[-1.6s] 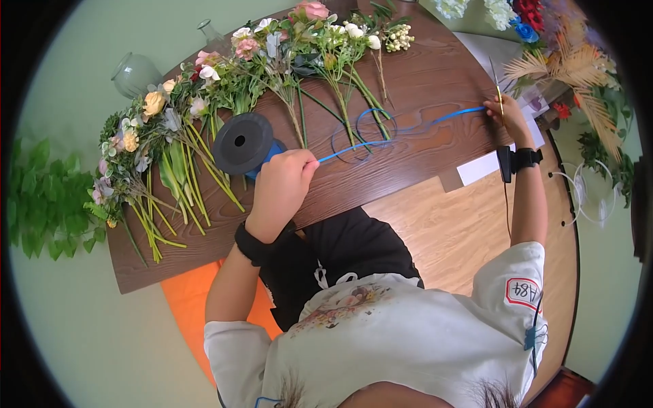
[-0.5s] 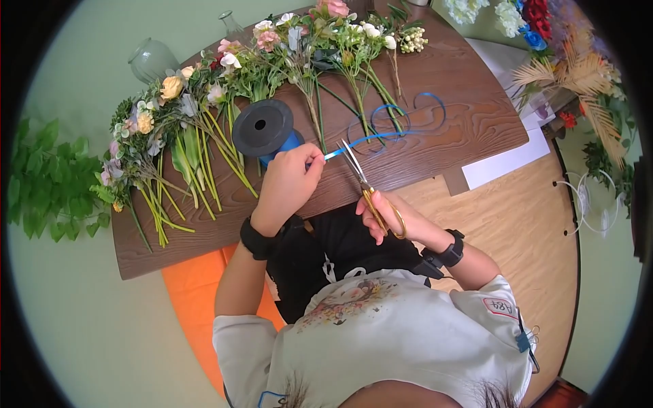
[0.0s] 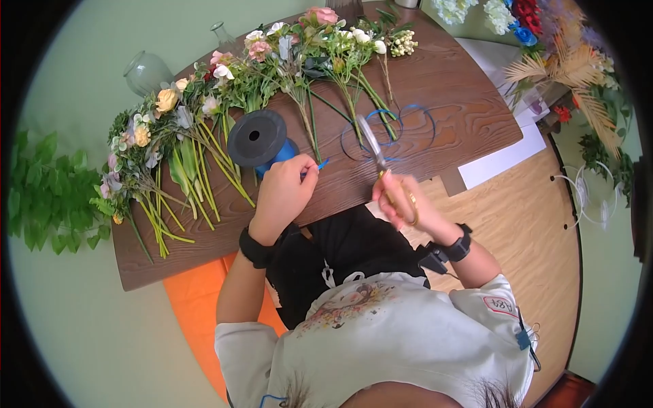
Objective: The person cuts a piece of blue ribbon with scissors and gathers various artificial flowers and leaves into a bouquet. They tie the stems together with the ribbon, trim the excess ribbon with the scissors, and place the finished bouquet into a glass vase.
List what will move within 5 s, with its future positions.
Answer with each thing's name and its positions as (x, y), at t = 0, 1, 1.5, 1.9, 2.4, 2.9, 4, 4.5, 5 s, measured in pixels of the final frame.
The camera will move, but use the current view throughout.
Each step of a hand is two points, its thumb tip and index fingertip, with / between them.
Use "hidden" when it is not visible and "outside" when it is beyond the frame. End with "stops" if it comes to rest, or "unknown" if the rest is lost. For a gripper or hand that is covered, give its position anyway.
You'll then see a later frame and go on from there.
gold-handled scissors: (384, 168) (454, 90) (452, 86) stops
spool of blue ribbon: (263, 145) (269, 143) (266, 145) (252, 143) (272, 116) (410, 14) (413, 5) stops
left hand: (315, 170)/(312, 171) (275, 155)/(246, 108) (274, 156)/(236, 109) (253, 156)/(201, 106) (279, 135)/(225, 69) (308, 116)/(249, 42) (174, 243)/(161, 233) (196, 216)/(191, 197) (192, 209)/(185, 189)
right hand: (383, 172)/(381, 199) (457, 99)/(463, 100) (454, 97)/(456, 98) (451, 101)/(455, 102) (366, 117)/(346, 46) (398, 28)/outside (424, 10)/outside (452, 117)/(447, 95) (433, 110)/(430, 105)

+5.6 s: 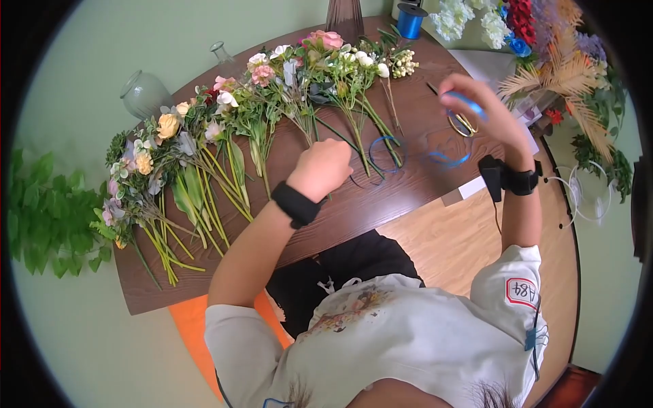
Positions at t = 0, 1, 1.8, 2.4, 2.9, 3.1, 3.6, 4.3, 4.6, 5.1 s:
piece of blue ribbon: (434, 145) (382, 175) (398, 173) (400, 172) (420, 112) (465, 21) (452, 37) (439, 62) stops
left hand: (348, 170)/(336, 162) (358, 153)/(351, 153) (376, 147)/(369, 145) (380, 141)/(374, 141) (374, 127)/(362, 114) (299, 132)/(291, 118) (224, 242)/(221, 235) (222, 264)/(220, 259) (224, 265)/(221, 258) (215, 272)/(210, 268)
right hand: (444, 102)/(446, 101) (382, 155)/(381, 152) (401, 147)/(400, 142) (398, 145)/(390, 134) (435, 91)/(429, 87) (463, 13)/(458, 11) (459, 36)/(458, 39) (442, 57)/(445, 60) (444, 49)/(448, 50) (448, 41)/(446, 34)

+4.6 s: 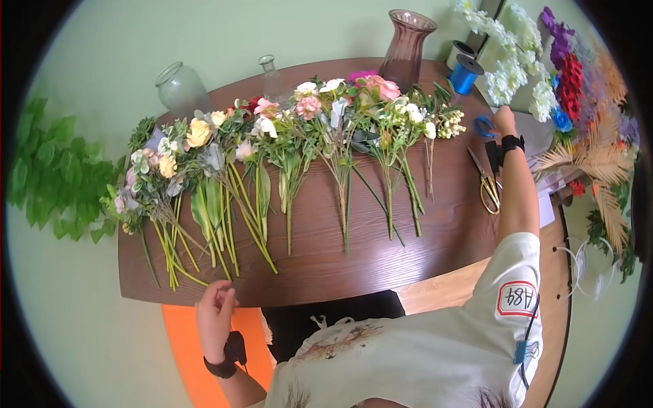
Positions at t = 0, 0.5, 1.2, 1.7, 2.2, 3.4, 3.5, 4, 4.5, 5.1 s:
pink and white rose bunch: (334, 120) (334, 120) (333, 125) (348, 60) (498, 100) (307, 98) (303, 81) (293, 74) (356, 118) (341, 131)
white rosebud bunch: (396, 133) (396, 133) (396, 133) (396, 133) (396, 133) (396, 133) (393, 131) (458, 95) (497, 117) (425, 129)
left hand: (231, 293)/(229, 286) (221, 298)/(216, 293) (205, 263)/(203, 257) (216, 242)/(214, 236) (282, 233)/(267, 232) (336, 152)/(330, 160) (341, 141)/(334, 150) (335, 130)/(326, 142) (371, 177)/(368, 174) (270, 184)/(260, 188)
right hand: (492, 115)/(496, 115) (498, 106)/(497, 98) (346, 194)/(365, 202) (353, 174)/(362, 177) (468, 173)/(469, 185) (399, 177)/(416, 189) (389, 193)/(409, 202) (466, 168)/(468, 175) (475, 180)/(474, 186) (439, 188)/(445, 194)

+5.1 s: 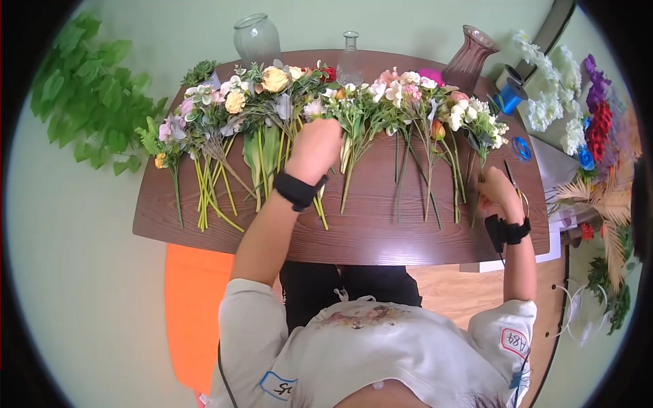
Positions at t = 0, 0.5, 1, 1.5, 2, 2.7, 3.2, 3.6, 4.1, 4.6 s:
pink and white rose bunch: (418, 110) (420, 108) (464, 81) (416, 98) (405, 97) stops
green bunch with small white blossoms: (360, 117) (354, 109) (336, 75) (364, 96) (357, 114) stops
lilac and pink flower bunch: (202, 124) (202, 124) (202, 124) (202, 124) (202, 124) (185, 122) (140, 139) (168, 140) (178, 133) (171, 139)
yellow rose bunch: (272, 101) (272, 101) (272, 101) (272, 101) (272, 101) (274, 100) (269, 51) outside (586, 125) (507, 137)
left hand: (343, 141)/(331, 142) (348, 162)/(338, 165) (348, 138)/(334, 150) (367, 159)/(353, 167) (295, 145)/(279, 150) (215, 161)/(214, 180) (157, 176)/(154, 188) (188, 187)/(180, 197) (210, 179)/(200, 187) (196, 184)/(173, 175)
right hand: (480, 184)/(484, 191) (423, 179)/(441, 188) (436, 145)/(439, 151) (401, 149)/(414, 167) (392, 143)/(403, 148) (299, 157)/(314, 159) (285, 136)/(303, 143) (398, 107)/(406, 124) (554, 184)/(550, 194) (491, 195)/(493, 203)

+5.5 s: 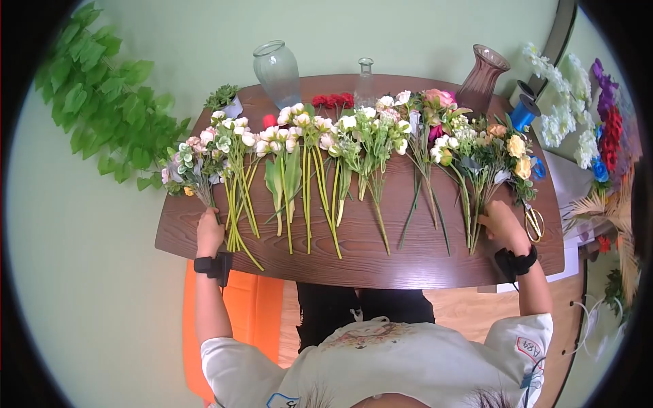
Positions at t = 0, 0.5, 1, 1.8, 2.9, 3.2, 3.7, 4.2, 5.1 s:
left hand: (219, 226)/(215, 211) (238, 217)/(228, 205) (345, 230)/(344, 207) (425, 182)/(426, 164) (217, 97)/(227, 109) (242, 93)/(244, 116) (219, 102)/(229, 117) (252, 100)/(257, 104) (367, 118)/(366, 111)
right hand: (483, 217)/(489, 225) (480, 215)/(489, 226) (489, 197)/(495, 200) (547, 113)/(541, 125) (628, 198)/(611, 212) (624, 184)/(606, 201) (619, 180)/(602, 201) (609, 172)/(595, 191) (467, 87)/(464, 112)

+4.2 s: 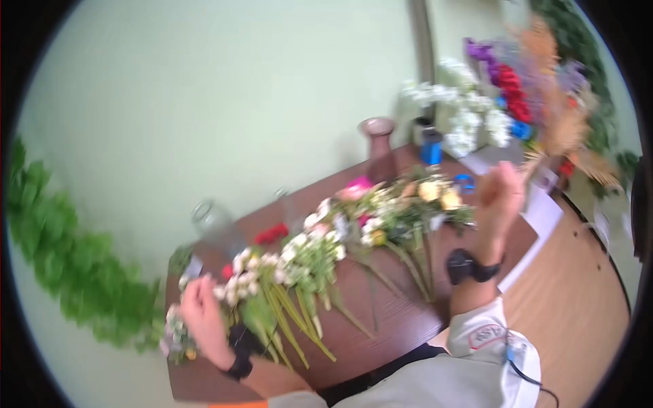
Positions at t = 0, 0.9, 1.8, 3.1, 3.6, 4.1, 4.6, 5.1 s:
left hand: (209, 278)/(213, 278) (294, 257)/(293, 250) (317, 260)/(304, 238) (316, 262)/(303, 241) unknown
right hand: (505, 164)/(501, 189) (354, 194)/(362, 213) (322, 258)/(319, 230) (323, 257)/(319, 232) unknown

